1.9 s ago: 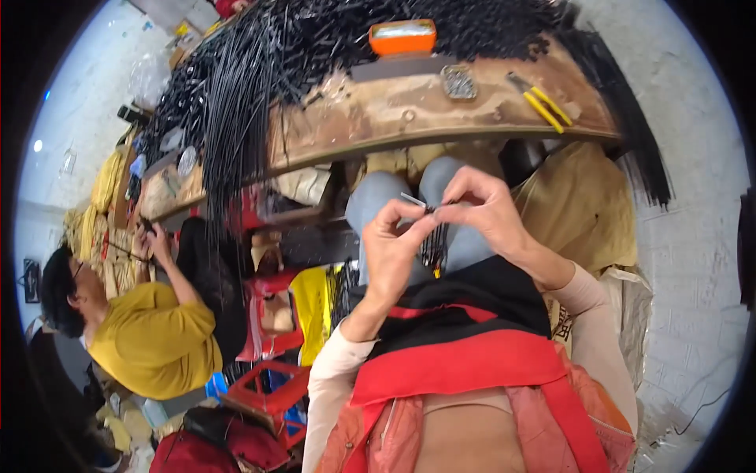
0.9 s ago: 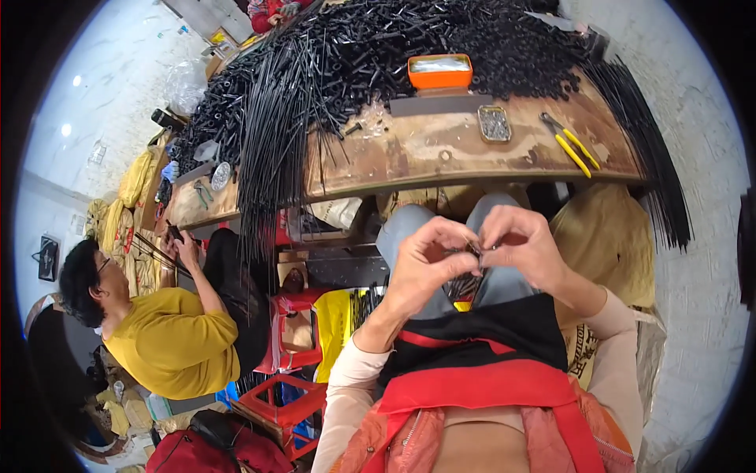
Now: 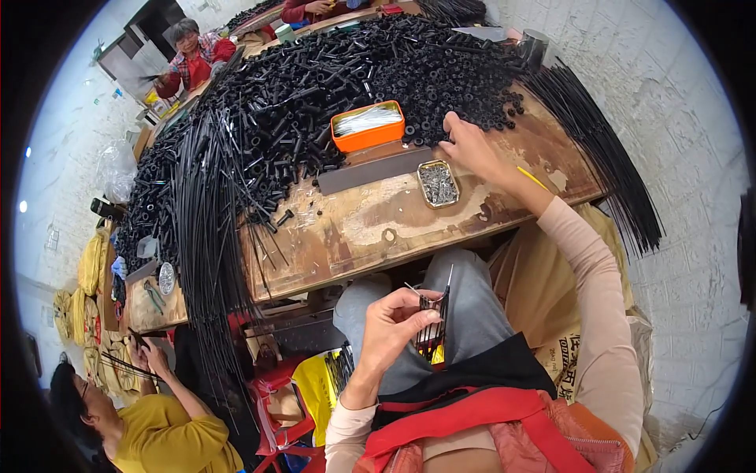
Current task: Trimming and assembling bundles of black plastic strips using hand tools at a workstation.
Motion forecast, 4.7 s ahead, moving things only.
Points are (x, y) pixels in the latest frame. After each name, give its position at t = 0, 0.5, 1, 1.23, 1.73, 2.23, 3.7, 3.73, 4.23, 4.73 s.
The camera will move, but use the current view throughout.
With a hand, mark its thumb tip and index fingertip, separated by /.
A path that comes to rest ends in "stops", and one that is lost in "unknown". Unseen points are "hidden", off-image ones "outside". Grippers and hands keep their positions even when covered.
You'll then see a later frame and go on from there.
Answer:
bundle of black umbrella ribs: (430, 328) (449, 350) (451, 367) (451, 366) (447, 371) (462, 373) (407, 368) (406, 368) (407, 369) (418, 366)
black plastic ring cap: hidden (461, 284) (470, 325) (473, 325) (464, 328) (490, 329) (356, 320) (356, 321) (361, 319) (365, 321)
left hand: (433, 314)/(425, 312) (463, 332)/(462, 294) (462, 348)/(462, 319) (463, 345)/(464, 321) (462, 343)/(458, 324) (474, 345)/(476, 334) (381, 329)/(352, 309) (380, 329)/(352, 310) (368, 331)/(372, 298) (375, 323)/(378, 299)
right hand: (443, 144)/(451, 131) (475, 288)/(456, 275) (483, 323)/(476, 316) (485, 322)/(474, 315) (481, 328)/(470, 319) (498, 342)/(504, 333) (396, 342)/(395, 337) (395, 343)/(395, 338) (395, 346)/(396, 339) (508, 235)/(515, 225)

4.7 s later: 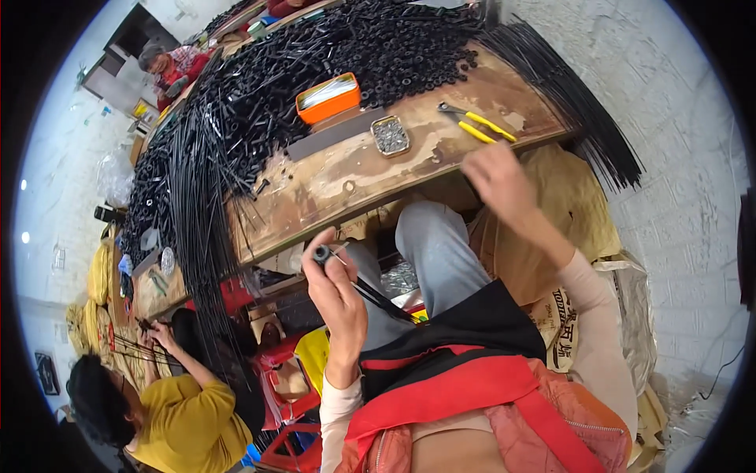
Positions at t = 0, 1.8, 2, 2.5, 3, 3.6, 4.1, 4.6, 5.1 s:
bundle of black umbrella ribs: (376, 297) (371, 333) (380, 334) (388, 331) (387, 328) (386, 325) (391, 318) (359, 296) (360, 272)
black plastic ring cap: (321, 253) (343, 310) (358, 327) (359, 313) (363, 311) (352, 301) (362, 293) (306, 261) (330, 239)
yellow-handled cutting pliers: (475, 122) (410, 287) (421, 305) (433, 310) (442, 314) (423, 297) (422, 297) (412, 234) (398, 131)
left hand: (329, 253)/(333, 233) (367, 316)/(360, 273) (385, 328)/(374, 286) (383, 323)/(384, 284) (379, 325)/(391, 286) (375, 316)/(385, 278) (380, 303)/(378, 293) (326, 258)/(335, 250) (342, 236)/(352, 229)
right hand: (469, 174)/(474, 164) (429, 274)/(383, 259) (447, 292)/(410, 279) (462, 316)/(434, 296) (457, 345)/(441, 321) (444, 325)/(436, 294) (430, 309)/(435, 306) (416, 242)/(419, 229) (410, 135)/(405, 125)

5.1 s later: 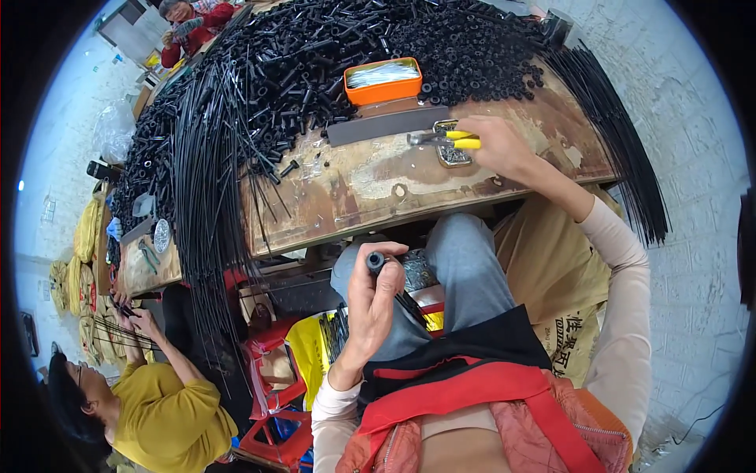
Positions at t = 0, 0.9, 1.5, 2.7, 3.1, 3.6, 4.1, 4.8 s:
bundle of black umbrella ribs: (408, 304) (420, 346) (434, 340) (420, 363) (422, 355) (425, 355) (427, 360) (410, 365)
black plastic ring cap: (376, 260) (412, 292) (423, 290) (404, 315) (404, 303) (419, 298) (422, 305) (340, 295)
yellow-handled cutting pliers: (450, 140) (480, 255) (515, 210) (464, 292) (457, 262) (481, 310) (495, 318) (492, 244)
left hand: (393, 262)/(401, 251) (405, 309)/(427, 257) (422, 302)/(445, 266) (397, 334)/(422, 278) (389, 317)/(417, 259) (414, 308)/(443, 295) (423, 320)/(444, 301) (306, 306)/(365, 267)
right hand: (465, 147)/(461, 136) (452, 275)/(446, 265) (477, 247)/(480, 234) (432, 327)/(430, 316) (432, 296)/(432, 285) (486, 328)/(468, 303) (497, 334)/(490, 328) (498, 260)/(484, 231)

